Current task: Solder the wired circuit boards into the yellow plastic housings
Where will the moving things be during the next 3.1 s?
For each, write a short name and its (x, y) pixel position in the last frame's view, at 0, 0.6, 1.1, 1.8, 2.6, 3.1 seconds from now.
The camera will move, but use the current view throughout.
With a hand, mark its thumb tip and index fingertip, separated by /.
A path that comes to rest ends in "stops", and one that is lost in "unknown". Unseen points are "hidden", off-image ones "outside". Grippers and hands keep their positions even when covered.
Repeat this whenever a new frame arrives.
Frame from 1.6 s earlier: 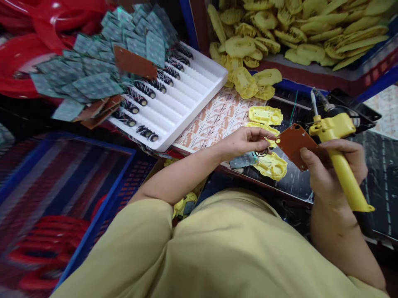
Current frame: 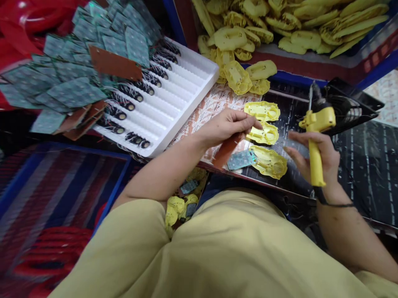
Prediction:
yellow soldering gun: (316, 141) (312, 143) (327, 177) (321, 177) (327, 177) (320, 183)
yellow plastic housing: (264, 133) (272, 141) stops
brown wired circuit board: (228, 149) (237, 147) hidden hidden (240, 145) (240, 145)
left hand: (265, 121)/(258, 131) (259, 135)/(264, 137) (259, 138)/(261, 141) (259, 139)/(261, 141) (257, 130)/(261, 132) (261, 140)/(261, 144)
right hand: (279, 149)/(289, 137) (284, 153)/(289, 146) (312, 173)/(328, 160) (303, 173)/(312, 178) (308, 174)/(324, 168) (306, 179)/(316, 176)

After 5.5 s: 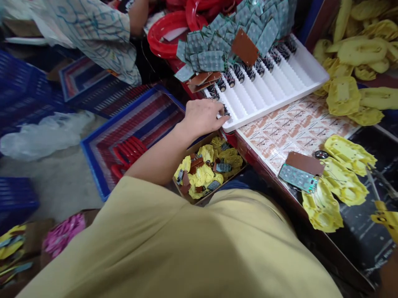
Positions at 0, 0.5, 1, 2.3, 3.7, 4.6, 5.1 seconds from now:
yellow soldering gun: hidden hidden (382, 218) (380, 163) outside outside outside
yellow plastic housing: (350, 154) (350, 154) (350, 154) (351, 155) (355, 169) stops
green wired circuit board: hidden hidden (299, 166) (303, 144) hidden hidden hidden
left hand: (227, 118)/(221, 119) (223, 112)/(219, 116) (299, 112)/(307, 118) (341, 147)/(345, 148) (334, 158)/(335, 160) (333, 158)/(334, 160) (341, 154)/(343, 157)

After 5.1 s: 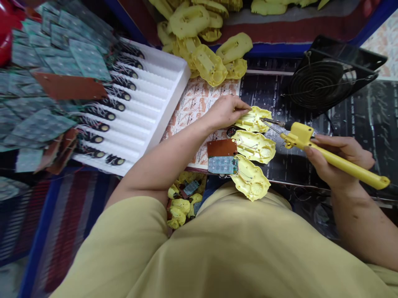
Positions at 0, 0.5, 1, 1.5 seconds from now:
yellow soldering gun: (317, 147) (315, 148) (303, 152) (316, 148)
left hand: (244, 112)/(249, 111) (243, 119)/(248, 118) (243, 123)/(246, 123) (243, 123)/(247, 121)
right hand: (302, 147)/(312, 136) (299, 148)/(310, 134) (287, 152)/(295, 154) (295, 148)/(305, 152)

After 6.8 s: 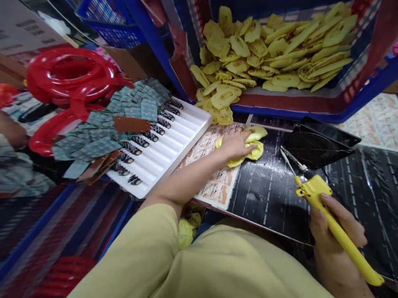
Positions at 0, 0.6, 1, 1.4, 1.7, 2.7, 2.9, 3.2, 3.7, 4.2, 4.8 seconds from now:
yellow soldering gun: (326, 211) (307, 198) (282, 189) (282, 192) (283, 191) (292, 201) (288, 202) (282, 203) (271, 205) (284, 211) (283, 214)
yellow plastic housing: (230, 154) (230, 190) (233, 198) (218, 180) (248, 137) (247, 148) stops
yellow plastic housing: (256, 133) (259, 153) (254, 165) stops
yellow plastic housing: (254, 151) (259, 179) (257, 185) (258, 185) (259, 185) (272, 184) stops
green wired circuit board: hidden hidden hidden hidden hidden hidden (149, 190) (131, 203) (198, 197) (254, 199) (253, 205)
left hand: (255, 144)/(251, 131) (248, 154)/(251, 149) (235, 192)/(246, 177) (215, 184)/(228, 176) (253, 146)/(247, 131) (140, 200)/(137, 202) (144, 203)/(144, 202) (114, 212)/(118, 214) (173, 212)/(187, 200) (233, 200)/(248, 202) (252, 189)/(252, 188)
right hand: (308, 201)/(317, 196) (280, 199)/(282, 196) (264, 193)/(264, 188) (267, 194)/(265, 188) (267, 195)/(268, 187) (268, 201)/(276, 189) unknown

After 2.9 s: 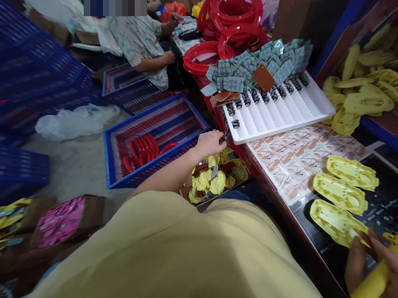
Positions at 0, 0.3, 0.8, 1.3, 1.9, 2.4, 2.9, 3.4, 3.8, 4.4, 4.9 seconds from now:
yellow soldering gun: (385, 262) (382, 257) (377, 248) outside (386, 269) (397, 277) outside (390, 256) outside outside outside
yellow plastic housing: (336, 222) (337, 222) (339, 222) (339, 222) (339, 222) (339, 222) (330, 217) (332, 225) stops
green wired circuit board: (225, 136) (216, 135) (286, 174) (346, 224) (339, 229) (349, 232) (303, 185) (306, 187) (310, 188) (314, 190) (314, 190)
left hand: (223, 142)/(220, 142) (216, 134)/(211, 137) (290, 172)/(274, 169) (317, 204)/(327, 217) (356, 214)/(351, 212) (373, 216)/(359, 212) (338, 213)/(340, 215) (323, 210)/(322, 213) (321, 212)/(318, 215) stops

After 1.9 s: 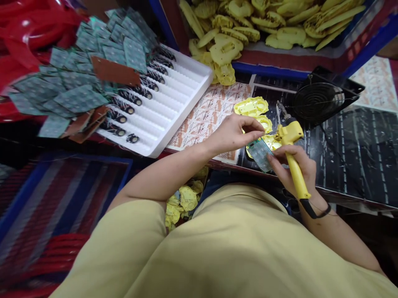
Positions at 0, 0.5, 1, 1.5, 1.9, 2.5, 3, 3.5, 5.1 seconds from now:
yellow soldering gun: (292, 153) (297, 153) (300, 140) (294, 142) (324, 160) (323, 191) (321, 190) hidden (329, 168)
yellow plastic housing: (271, 144) (271, 144) (265, 147) (269, 151) (265, 153) stops
green wired circuit board: (262, 154) (266, 151) (227, 145) (230, 144) (232, 142) (236, 141) stops
left hand: (263, 136)/(262, 137) (270, 129)/(266, 132) (258, 143)/(261, 143) (256, 147)/(258, 149) (257, 150)/(258, 153) (258, 150)/(256, 153) (257, 150)/(256, 153) (256, 150)/(256, 153) (262, 132)/(263, 124)
right hand: (268, 157)/(275, 156) (271, 153)/(278, 153) (274, 160)/(281, 143) (268, 164)/(275, 147) (293, 163)/(297, 156) (307, 193)/(313, 190) (307, 193)/(308, 190) unknown

